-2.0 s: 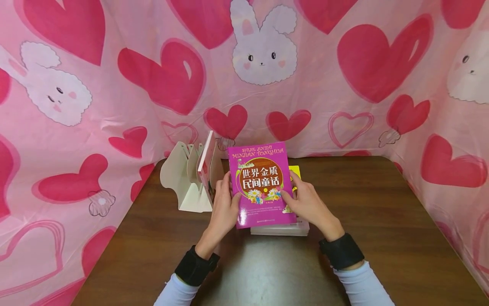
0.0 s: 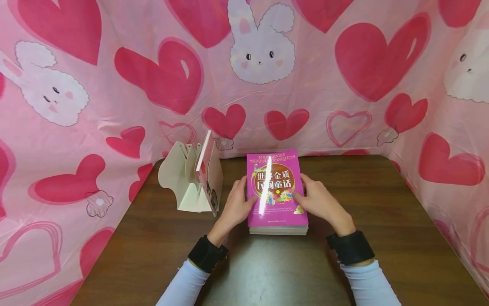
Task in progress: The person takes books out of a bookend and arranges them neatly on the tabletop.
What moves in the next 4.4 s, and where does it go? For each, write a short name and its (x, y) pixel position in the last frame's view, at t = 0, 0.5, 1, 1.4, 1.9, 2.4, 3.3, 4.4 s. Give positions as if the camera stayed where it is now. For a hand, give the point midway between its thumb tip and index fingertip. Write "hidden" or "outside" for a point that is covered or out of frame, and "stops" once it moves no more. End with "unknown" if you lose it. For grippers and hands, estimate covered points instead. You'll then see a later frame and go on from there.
left hand: (253, 187) (255, 187) (257, 189) (258, 190) (258, 190) (258, 192) stops

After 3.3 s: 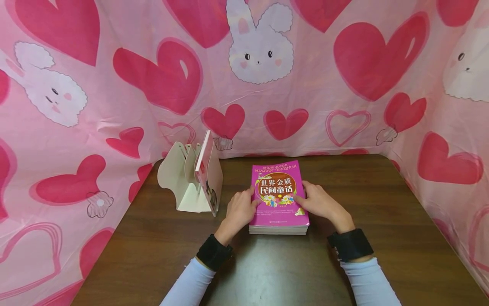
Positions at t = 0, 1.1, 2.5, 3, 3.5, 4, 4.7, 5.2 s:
left hand: (258, 195) (258, 195) (234, 204) (213, 213) (207, 195) (211, 190) (211, 194) (210, 194)

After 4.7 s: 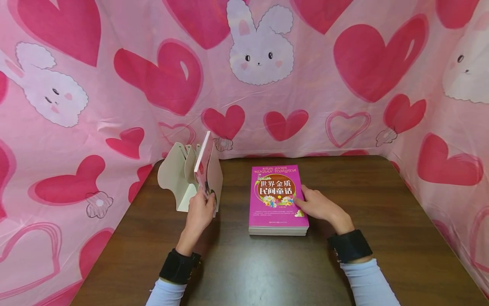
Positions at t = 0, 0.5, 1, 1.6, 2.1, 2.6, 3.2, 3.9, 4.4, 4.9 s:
light pink picture books with crab cover: (206, 169) (205, 170) (202, 172) (200, 174) (198, 178) (196, 182) (195, 186) (194, 191) (193, 193) (191, 198)
left hand: (211, 195) (210, 195) (208, 194) (205, 196) (202, 200) (201, 205) (200, 212) (198, 219) (195, 224) (193, 229)

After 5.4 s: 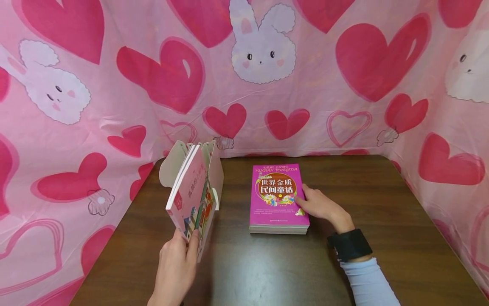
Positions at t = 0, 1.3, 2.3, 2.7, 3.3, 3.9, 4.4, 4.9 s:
light pink picture books with crab cover: (193, 196) (206, 191) (218, 181) (221, 180) (228, 181) (229, 181) (234, 178) (243, 174)
left hand: (194, 230) (199, 214) (205, 200) (208, 198) (214, 197) (216, 194) (213, 189) (220, 183)
right hand: (298, 193) (298, 193) (296, 184) (279, 184) (262, 181) (261, 183) (263, 183) (270, 181)

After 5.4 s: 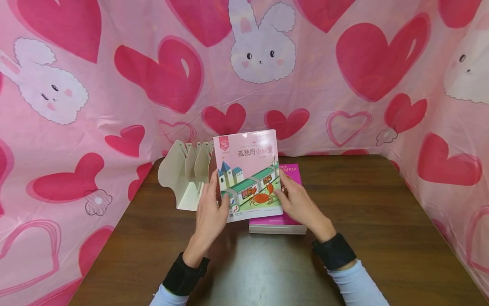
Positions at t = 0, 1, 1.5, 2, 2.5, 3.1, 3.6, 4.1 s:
light pink picture books with crab cover: (248, 175) (264, 178) (272, 180) (275, 183) (276, 186) stops
left hand: (224, 182) (237, 181) (245, 180) (250, 181) (253, 184) (254, 188) stops
right hand: (274, 181) (285, 180) (289, 182) (293, 186) (294, 188) (294, 188) stops

